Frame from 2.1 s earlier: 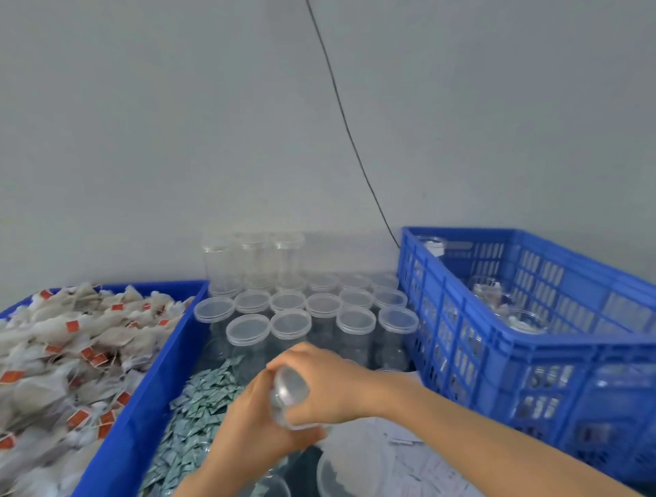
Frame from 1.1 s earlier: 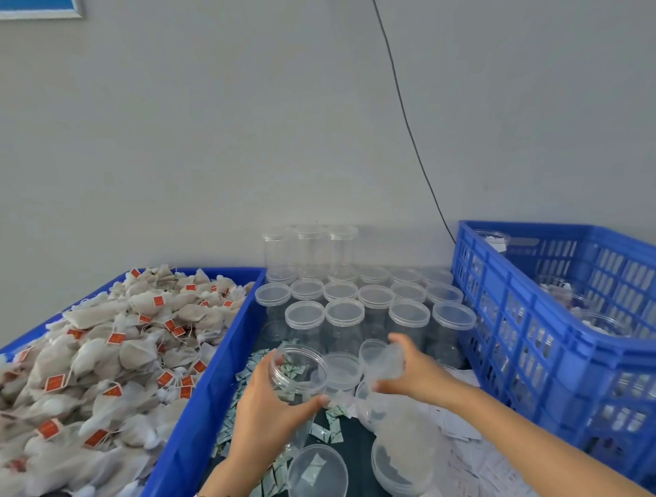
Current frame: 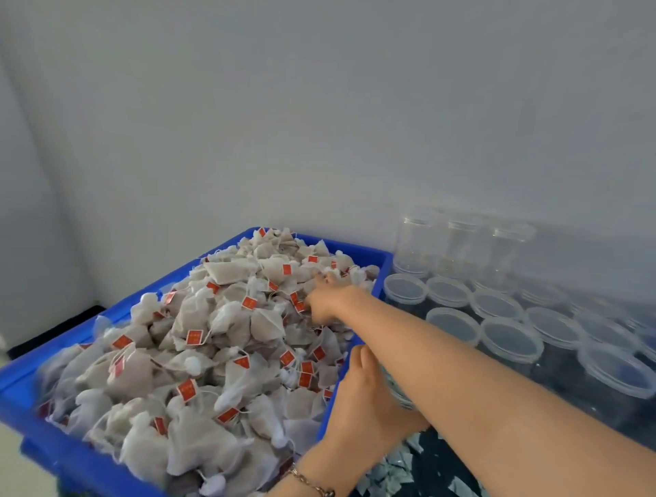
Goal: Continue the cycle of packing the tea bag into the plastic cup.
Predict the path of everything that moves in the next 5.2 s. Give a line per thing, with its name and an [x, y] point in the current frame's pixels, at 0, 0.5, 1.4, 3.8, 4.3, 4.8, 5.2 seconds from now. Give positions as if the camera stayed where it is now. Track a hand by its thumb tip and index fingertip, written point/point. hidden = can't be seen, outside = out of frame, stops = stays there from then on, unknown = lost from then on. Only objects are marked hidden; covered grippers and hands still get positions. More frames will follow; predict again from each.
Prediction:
clear plastic cup: [402, 389] [400, 370] hidden [404, 379] [407, 376] stops
white tea bag: [320, 302] [362, 285] hidden hidden hidden hidden hidden
white tea bag: hidden hidden hidden [392, 303] [406, 344] [419, 382] [415, 382]
left hand: [418, 403]/[379, 330] [438, 386]/[375, 330] [404, 392]/[387, 339] [425, 398]/[375, 340] unknown
right hand: [323, 317]/[314, 299] [361, 279]/[367, 285] [333, 322]/[327, 308] [392, 285]/[390, 284] [346, 296]/[330, 294] [352, 299]/[340, 297] [354, 290]/[348, 287]

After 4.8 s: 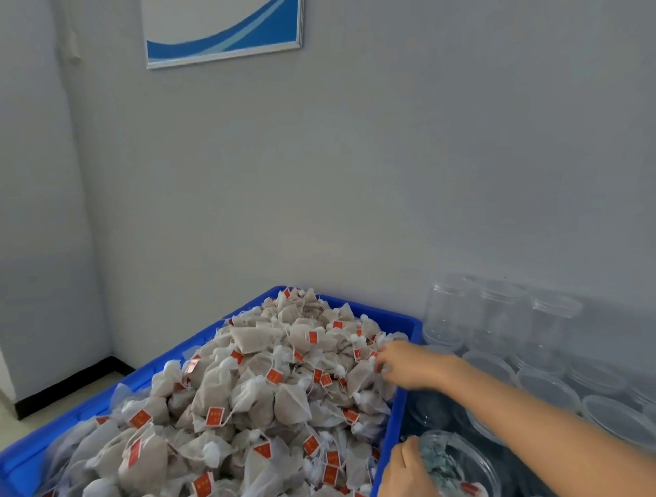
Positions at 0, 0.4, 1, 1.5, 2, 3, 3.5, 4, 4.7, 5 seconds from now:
clear plastic cup: [456, 473] [451, 473] [453, 486] outside outside outside outside hidden hidden hidden
white tea bag: [381, 367] [377, 363] [446, 468] [449, 482] outside outside outside outside hidden hidden
left hand: outside [431, 442]/[396, 400] outside/[431, 429] outside/[435, 436] outside/[549, 479] outside outside unknown
right hand: [383, 372]/[369, 368] [385, 363]/[378, 358] [482, 442]/[467, 437] outside/[450, 496] [522, 489]/[508, 481] outside outside outside unknown

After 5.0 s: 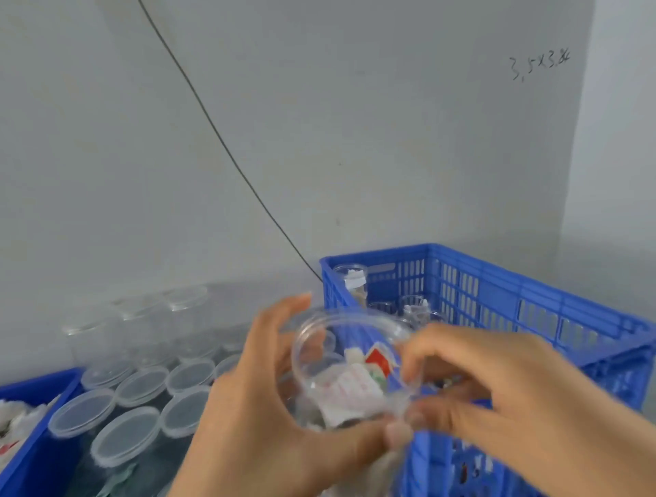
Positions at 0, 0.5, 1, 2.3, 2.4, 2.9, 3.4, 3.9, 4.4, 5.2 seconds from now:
clear plastic cup: [354, 395] [406, 270] [384, 291] [375, 283] stops
clear plastic cup: [193, 322] [193, 322] [193, 322] [193, 322] [193, 322] [193, 322] [193, 322] [195, 317] [176, 349] outside
translucent round lid: [187, 296] [187, 296] [187, 296] [187, 296] [187, 296] [187, 296] [187, 296] [189, 296] [170, 325] outside
left hand: [429, 471]/[341, 293] [407, 253]/[387, 250] [378, 267]/[375, 272] [270, 257]/[268, 247] [199, 273]/[195, 260] [172, 387]/[161, 375] [194, 352]/[167, 340] [204, 343]/[174, 329] [200, 358]/[159, 359] outside
right hand: [402, 447]/[387, 386] [411, 258]/[416, 250] [393, 281]/[400, 278] [293, 206]/[280, 197] [240, 231]/[225, 223] [210, 351]/[209, 332] [217, 341]/[228, 322] [203, 338]/[214, 310] [215, 365]/[209, 334] outside

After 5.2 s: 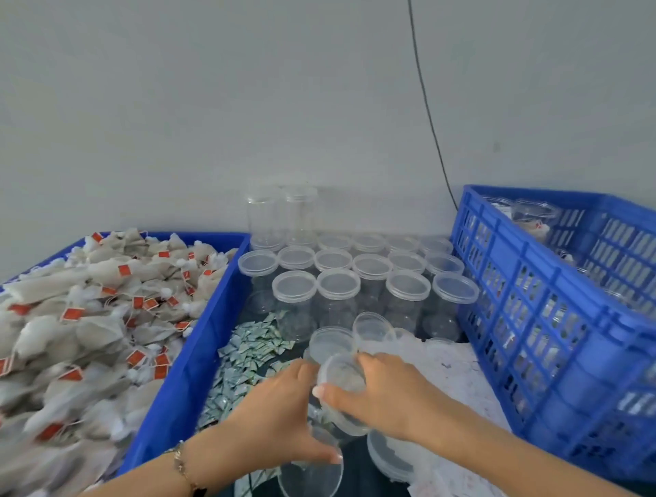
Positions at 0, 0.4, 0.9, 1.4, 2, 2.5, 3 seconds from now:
clear plastic cup: [328, 395] [311, 400] [303, 395] [300, 390] [299, 387] [291, 360] [267, 332]
translucent round lid: [344, 389] [330, 394] [326, 390] [327, 381] [315, 380] [353, 305] [354, 322]
left hand: [344, 456]/[333, 373] [330, 454]/[327, 368] [319, 444]/[322, 348] [319, 437]/[324, 359] [309, 436]/[315, 343] [307, 398]/[291, 331] [292, 351]/[244, 310]
right hand: [311, 394]/[343, 366] [327, 428]/[313, 348] [303, 413]/[308, 344] [383, 405]/[307, 383] [301, 436]/[305, 336] [344, 345]/[338, 283] [342, 319]/[342, 299]

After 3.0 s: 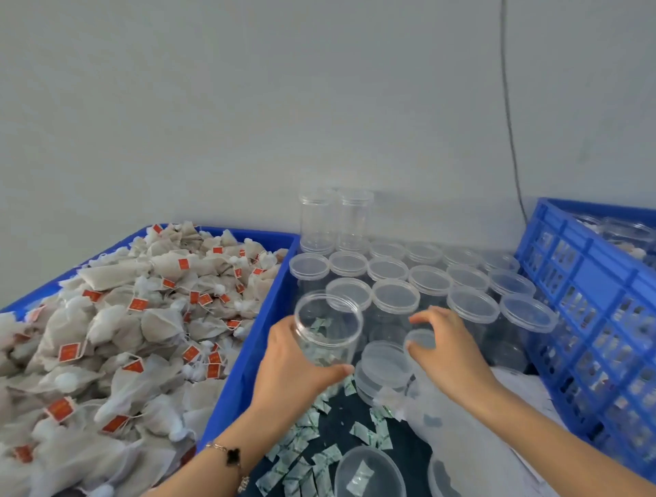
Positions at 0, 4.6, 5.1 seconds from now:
clear plastic cup: [328, 343] [286, 379] [301, 383]
white tea bag: hidden [273, 347] [294, 352]
left hand: [356, 367]/[302, 316] [317, 389]/[267, 349] [348, 452]/[301, 423]
right hand: [405, 335]/[407, 314] [266, 319]/[260, 321] [137, 326]/[125, 309]

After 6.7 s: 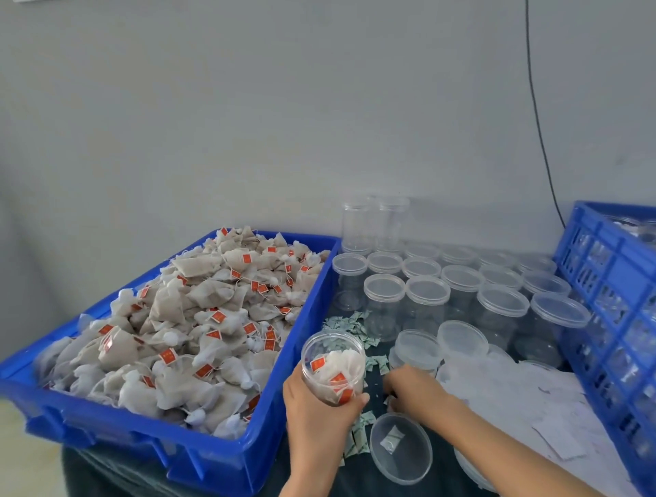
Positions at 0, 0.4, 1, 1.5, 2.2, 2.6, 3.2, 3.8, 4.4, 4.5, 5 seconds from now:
clear plastic cup: [333, 375] [356, 378] [497, 397] [534, 404] [553, 409] [653, 405] outside outside outside stops
white tea bag: [336, 369] [359, 372] [498, 392] [536, 400] hidden hidden hidden hidden hidden hidden hidden
small green sachet: [390, 398] [390, 317] hidden hidden hidden hidden hidden hidden hidden hidden hidden
white paper slip with red print: hidden hidden hidden [557, 455] [577, 395] outside hidden hidden hidden hidden hidden
left hand: [370, 397]/[315, 359] [390, 410]/[350, 368] [538, 443]/[484, 385] [578, 457]/[524, 390] [602, 469]/[548, 388] outside/[620, 362] outside outside outside outside [508, 267]/[500, 250]
right hand: [398, 392]/[391, 391] [388, 320]/[388, 317] [558, 423]/[552, 401] [568, 438]/[563, 450] [580, 380]/[584, 368] outside outside outside outside outside [608, 250]/[583, 237]

